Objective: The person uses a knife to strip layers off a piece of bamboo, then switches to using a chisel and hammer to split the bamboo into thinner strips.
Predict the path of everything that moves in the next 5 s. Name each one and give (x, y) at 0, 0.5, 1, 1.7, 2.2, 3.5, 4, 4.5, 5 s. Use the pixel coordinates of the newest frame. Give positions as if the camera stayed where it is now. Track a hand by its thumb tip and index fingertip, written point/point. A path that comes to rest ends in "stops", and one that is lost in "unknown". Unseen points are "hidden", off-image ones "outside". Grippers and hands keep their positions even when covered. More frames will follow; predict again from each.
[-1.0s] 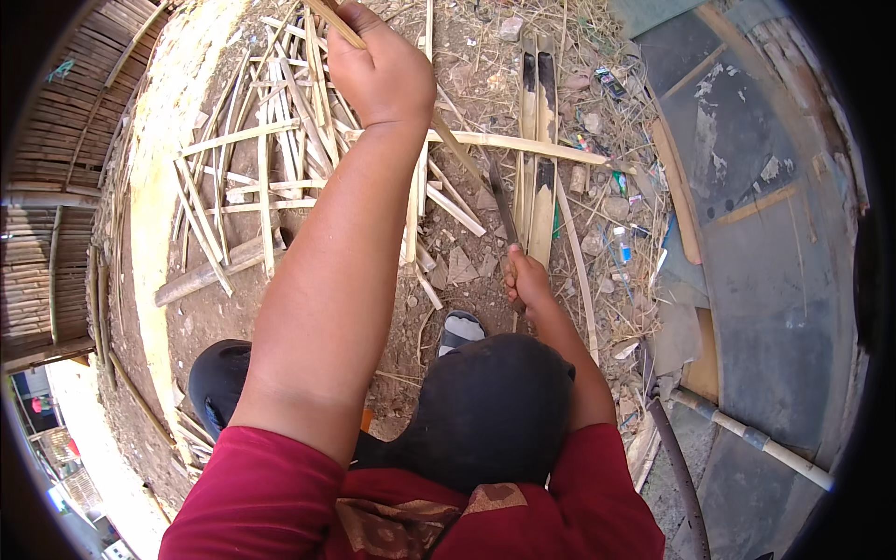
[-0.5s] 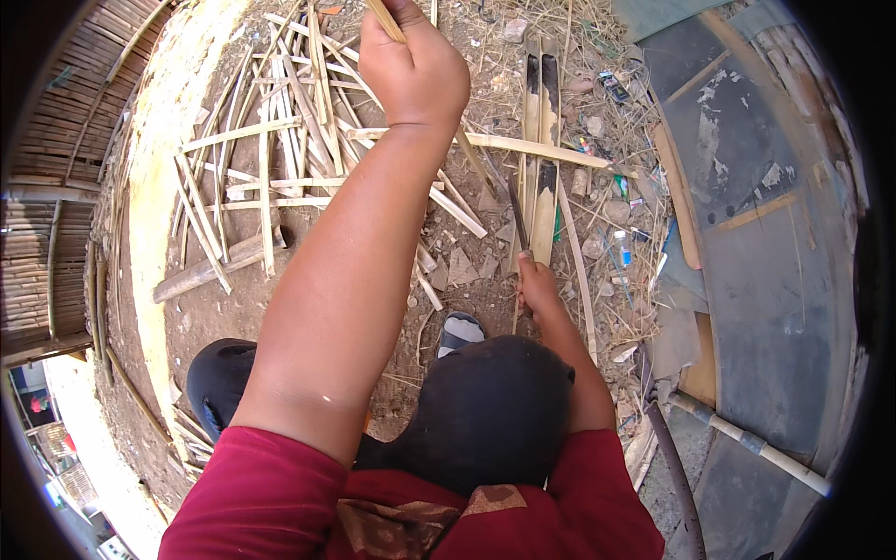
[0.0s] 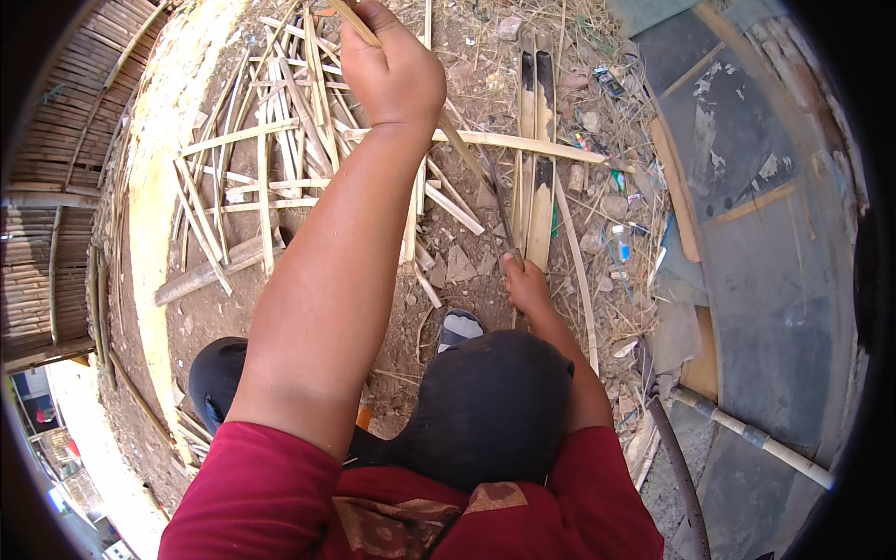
long bamboo strip: (449, 130) (451, 140) (479, 168) (474, 150) (466, 146) (453, 141) stops
machete with wooden handle: (505, 227) (521, 232) (521, 230) (558, 210) (512, 219) (539, 196) (540, 191) (537, 204) (533, 190)
left hand: outside/(402, 32) (369, 20)/(403, 52) (442, 1)/(460, 34) outside/(440, 32) outside/(418, 30) (366, 3)/(399, 34) (377, 4)/(410, 40) (364, 7)/(399, 39) (376, 4)/(409, 41)
right hand: (507, 257)/(511, 274) (529, 264)/(520, 286) (528, 255)/(521, 278) (554, 251)/(542, 258) (515, 254)/(506, 271) (531, 235)/(520, 253) (540, 229)/(521, 247) (536, 238)/(522, 257) (528, 233)/(514, 248)

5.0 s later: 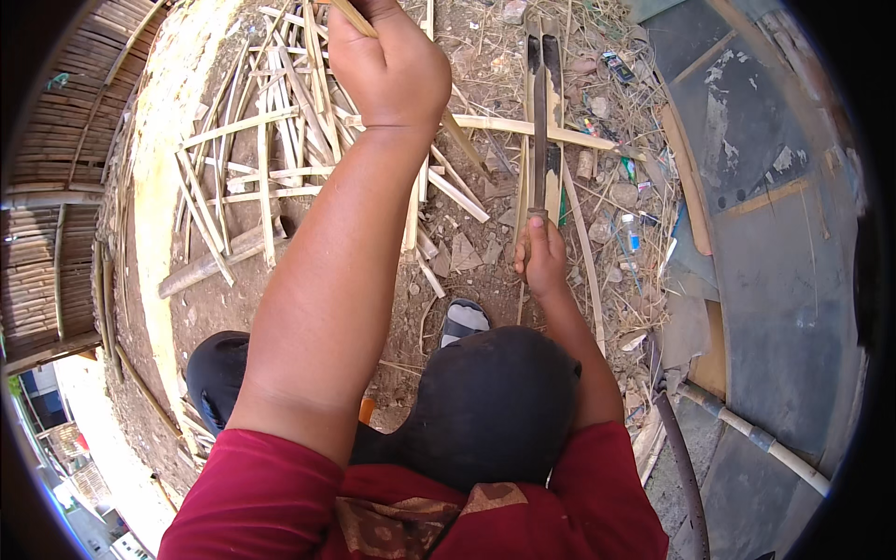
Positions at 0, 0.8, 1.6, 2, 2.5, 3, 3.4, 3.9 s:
long bamboo strip: (451, 125) (457, 132) (468, 136) (472, 140) (469, 137) (472, 143) (458, 134) (461, 136)
machete with wooden handle: (539, 176) (517, 218) (536, 194) (512, 215) (522, 224) (523, 224) (549, 182) (532, 200)
left hand: outside/(399, 19) outside/(404, 35) outside/(423, 42) (396, 3)/(423, 42) (387, 4)/(422, 44) (390, 6)/(421, 45) (381, 9)/(413, 45) (380, 7)/(414, 49)
right hand: (533, 221)/(519, 237) (506, 261)/(515, 259) (512, 255)/(517, 250) (506, 259)/(507, 261) (508, 265)/(518, 257) (513, 261)/(518, 260) (518, 246)/(527, 238) (507, 264)/(519, 251)

